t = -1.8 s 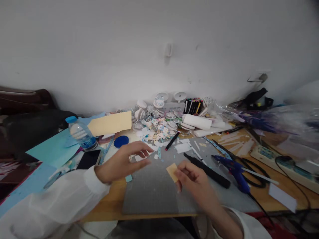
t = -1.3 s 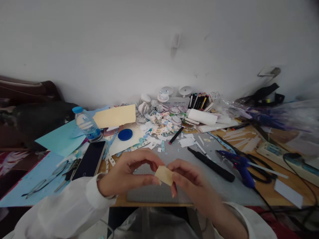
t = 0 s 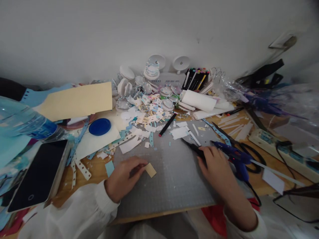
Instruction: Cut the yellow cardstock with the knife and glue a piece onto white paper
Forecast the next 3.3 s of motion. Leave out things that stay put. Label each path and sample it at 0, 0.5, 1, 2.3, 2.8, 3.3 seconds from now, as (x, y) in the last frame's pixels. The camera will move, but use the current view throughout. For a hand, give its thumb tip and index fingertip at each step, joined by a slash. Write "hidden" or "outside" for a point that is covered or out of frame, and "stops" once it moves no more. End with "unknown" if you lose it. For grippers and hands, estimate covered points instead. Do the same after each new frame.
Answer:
large yellow cardstock sheet: (79, 101) (79, 101) (79, 101) (72, 116) (160, 179) (190, 224)
left hand: (144, 167)/(149, 165) (127, 173)/(137, 167) (157, 175)/(157, 173) outside (75, 203)/(78, 188) (92, 208)/(104, 195)
right hand: (200, 155)/(198, 150) (191, 151)/(189, 146) (191, 151)/(188, 146) (177, 171)/(172, 154) (216, 197)/(206, 187) outside/(223, 229)

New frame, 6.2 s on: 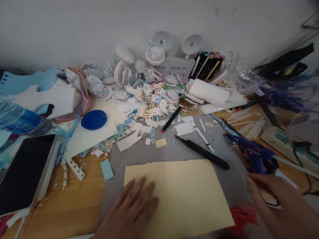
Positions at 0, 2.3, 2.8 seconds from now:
large yellow cardstock sheet: (177, 196) (145, 180) (163, 217)
black utility knife: (203, 153) outside (181, 153)
left hand: (148, 219)/(158, 199) outside/(141, 196) outside
right hand: (248, 181)/(249, 176) (269, 181)/(279, 143) (186, 167)/(179, 150)

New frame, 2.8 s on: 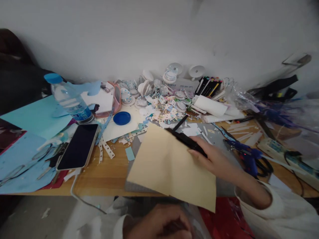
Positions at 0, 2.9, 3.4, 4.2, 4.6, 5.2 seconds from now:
black utility knife: (188, 142) (122, 137) (122, 139) (123, 143) (147, 146) (156, 159)
left hand: (190, 236)/(196, 231) (109, 136)/(113, 133) unknown
right hand: (191, 151)/(186, 140) (169, 152)/(166, 157) (218, 126)/(215, 122) (222, 121)/(230, 126) (195, 149)/(192, 134) (174, 170)/(169, 170)

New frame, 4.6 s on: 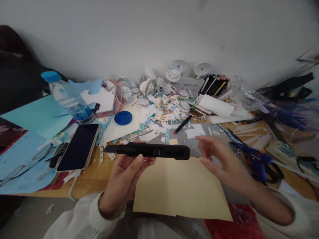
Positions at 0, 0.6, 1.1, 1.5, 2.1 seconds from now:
black utility knife: (149, 150) (158, 164) (164, 164) (185, 158) (202, 174)
left hand: (143, 154)/(141, 143) (159, 171)/(159, 158) (162, 172)/(163, 161) (180, 165)/(180, 158) (162, 208)/(173, 178)
right hand: (200, 154)/(197, 137) (178, 179)/(172, 177) (175, 175)/(168, 179) (200, 156)/(189, 151) (193, 169)/(190, 162)

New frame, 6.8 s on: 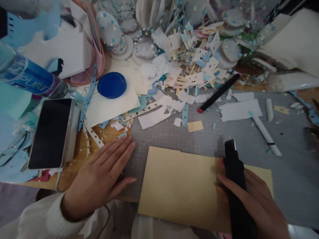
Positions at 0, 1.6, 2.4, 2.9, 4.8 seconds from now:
black utility knife: (237, 189) (230, 187) (258, 186) (309, 207) hidden
left hand: (135, 175)/(136, 145) (159, 207)/(156, 169) (159, 206)/(156, 167) (162, 211)/(163, 173) (161, 210)/(163, 174)
right hand: (231, 186)/(218, 175) (221, 191)/(209, 180) (240, 193)/(237, 178) (258, 200)/(277, 177) unknown

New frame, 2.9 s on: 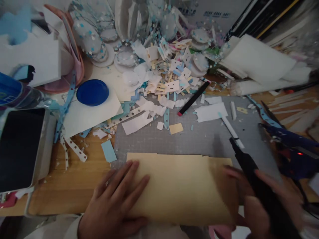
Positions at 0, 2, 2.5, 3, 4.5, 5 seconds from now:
black utility knife: (262, 189) hidden hidden hidden (169, 165) (180, 164)
left hand: (150, 217)/(149, 178) (149, 216)/(149, 178) (151, 218)/(150, 178) (151, 210)/(150, 177) (146, 194)/(150, 178) (144, 193)/(151, 177)

